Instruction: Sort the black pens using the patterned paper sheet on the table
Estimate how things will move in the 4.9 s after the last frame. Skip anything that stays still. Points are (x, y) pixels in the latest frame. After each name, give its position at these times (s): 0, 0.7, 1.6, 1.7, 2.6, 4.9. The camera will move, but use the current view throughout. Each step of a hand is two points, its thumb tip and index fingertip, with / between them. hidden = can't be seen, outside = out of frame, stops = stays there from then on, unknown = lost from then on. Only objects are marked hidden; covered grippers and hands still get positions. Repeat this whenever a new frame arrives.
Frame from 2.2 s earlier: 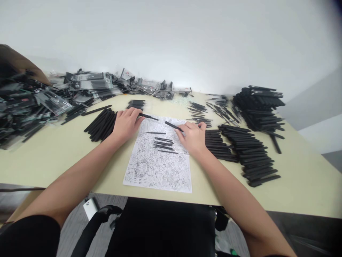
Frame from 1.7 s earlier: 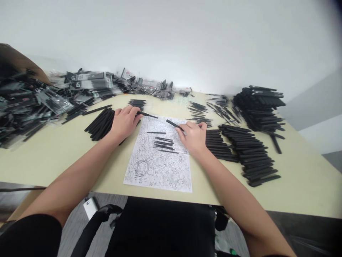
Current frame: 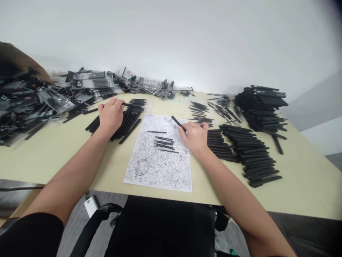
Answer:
left hand: (123, 106)/(127, 104) (126, 109)/(128, 108) (127, 109)/(130, 108) (127, 109)/(130, 108) (122, 106)/(124, 104) (117, 99)/(115, 103)

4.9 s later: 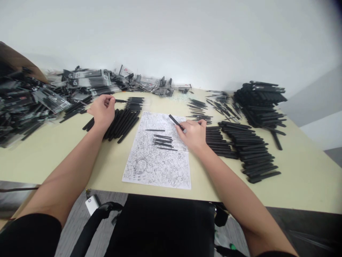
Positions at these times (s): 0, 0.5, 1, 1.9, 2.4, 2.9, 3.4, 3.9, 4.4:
black pen barrel: (176, 122) (176, 122) (176, 122) (176, 122) (176, 122) (176, 123) (176, 122) (173, 125) (172, 130)
black pen grip section: (119, 101) hidden hidden (133, 109) (137, 116) (133, 112) (134, 113) (135, 113) (140, 119)
right hand: (177, 125)/(180, 128) (178, 125)/(180, 128) (177, 125)/(180, 128) (177, 125)/(180, 129) (177, 125)/(180, 129) (177, 125)/(179, 129) (178, 125)/(179, 129) (176, 127)/(176, 127) (176, 131)/(173, 130)

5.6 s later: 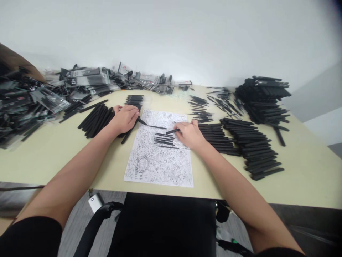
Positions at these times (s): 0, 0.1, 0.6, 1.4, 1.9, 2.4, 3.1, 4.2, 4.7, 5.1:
black pen barrel: (173, 131) (173, 132) (176, 142) (173, 144) (178, 137) (194, 122) (190, 123) (191, 127) (194, 125) (193, 124)
black pen grip section: (142, 121) (142, 121) (143, 120) (143, 117) stops
thin black pen refill: hidden hidden (163, 134) (163, 134) (169, 125) (176, 116) (180, 118) (183, 125) hidden hidden
left hand: (138, 113)/(140, 117) (138, 113)/(140, 117) (139, 114)/(141, 117) (141, 110)/(139, 113) (137, 107)/(133, 112) stops
right hand: (178, 131)/(175, 131) (178, 131)/(176, 131) (174, 136)/(171, 137) (173, 140)/(171, 142) (173, 131)/(172, 132) (177, 119)/(172, 117) (179, 116)/(178, 118) (181, 124)/(187, 128) (180, 127)/(187, 132) (179, 128)/(186, 132)

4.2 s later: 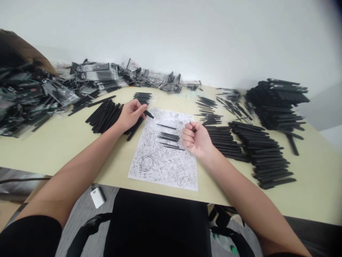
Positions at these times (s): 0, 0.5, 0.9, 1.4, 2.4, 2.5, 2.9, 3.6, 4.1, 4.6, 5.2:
black pen barrel: (199, 128) (202, 126) (201, 125) (197, 125) (189, 129) (181, 136) (178, 137) (177, 137) (174, 139) (173, 140) (176, 147)
black pen grip section: (149, 114) (148, 114) (148, 114) (148, 114) (155, 114) (157, 115) (160, 120) (161, 120) (163, 124) stops
thin black pen refill: (190, 125) hidden hidden hidden (181, 121) (177, 123) (172, 124) (172, 124) (170, 127) (168, 126) (169, 122)
left hand: (148, 105)/(140, 111) (147, 105)/(140, 111) (147, 105)/(140, 111) (147, 105)/(139, 111) (151, 107)/(148, 111) (154, 111)/(150, 112) (156, 119)/(154, 116) (157, 119)/(155, 117) (159, 123)/(157, 120) (160, 127)/(157, 123) (163, 128)/(166, 124)
right hand: (189, 124)/(194, 129) (187, 128)/(194, 133) (186, 129)/(193, 133) (186, 123)/(190, 135) (181, 127)/(176, 119) (181, 131)/(173, 122) (181, 132)/(173, 126) (183, 134)/(173, 127) (183, 135)/(171, 126) (182, 135)/(170, 123) (172, 133)/(167, 122)

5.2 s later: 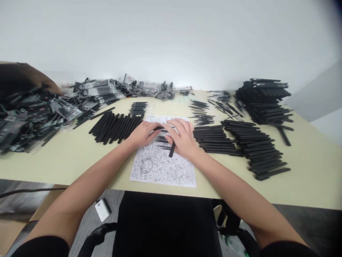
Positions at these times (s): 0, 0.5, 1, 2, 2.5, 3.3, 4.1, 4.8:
black pen barrel: (173, 148) (193, 125) (192, 127) (188, 121) (187, 121) (187, 121) (175, 123) (166, 127)
left hand: (160, 132)/(162, 128) (156, 128)/(158, 124) (155, 127)/(157, 123) (153, 128)/(155, 124) (154, 129)/(156, 126) (154, 131)/(156, 128) stops
right hand: (168, 135)/(162, 126) (188, 116)/(186, 123) (183, 118)/(182, 119) (183, 120)/(198, 107) (183, 122)/(202, 106) (183, 123)/(202, 106) (174, 126)/(185, 109) (170, 129)/(166, 125)

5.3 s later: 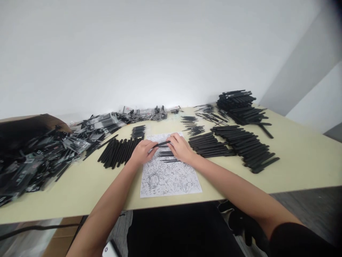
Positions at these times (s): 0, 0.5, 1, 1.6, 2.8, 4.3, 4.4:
right hand: (168, 144)/(166, 142) (167, 144)/(168, 138) (175, 139)/(171, 136) (173, 138)/(171, 140) (172, 140)/(171, 140) (170, 140)/(178, 147) (170, 140)/(178, 148)

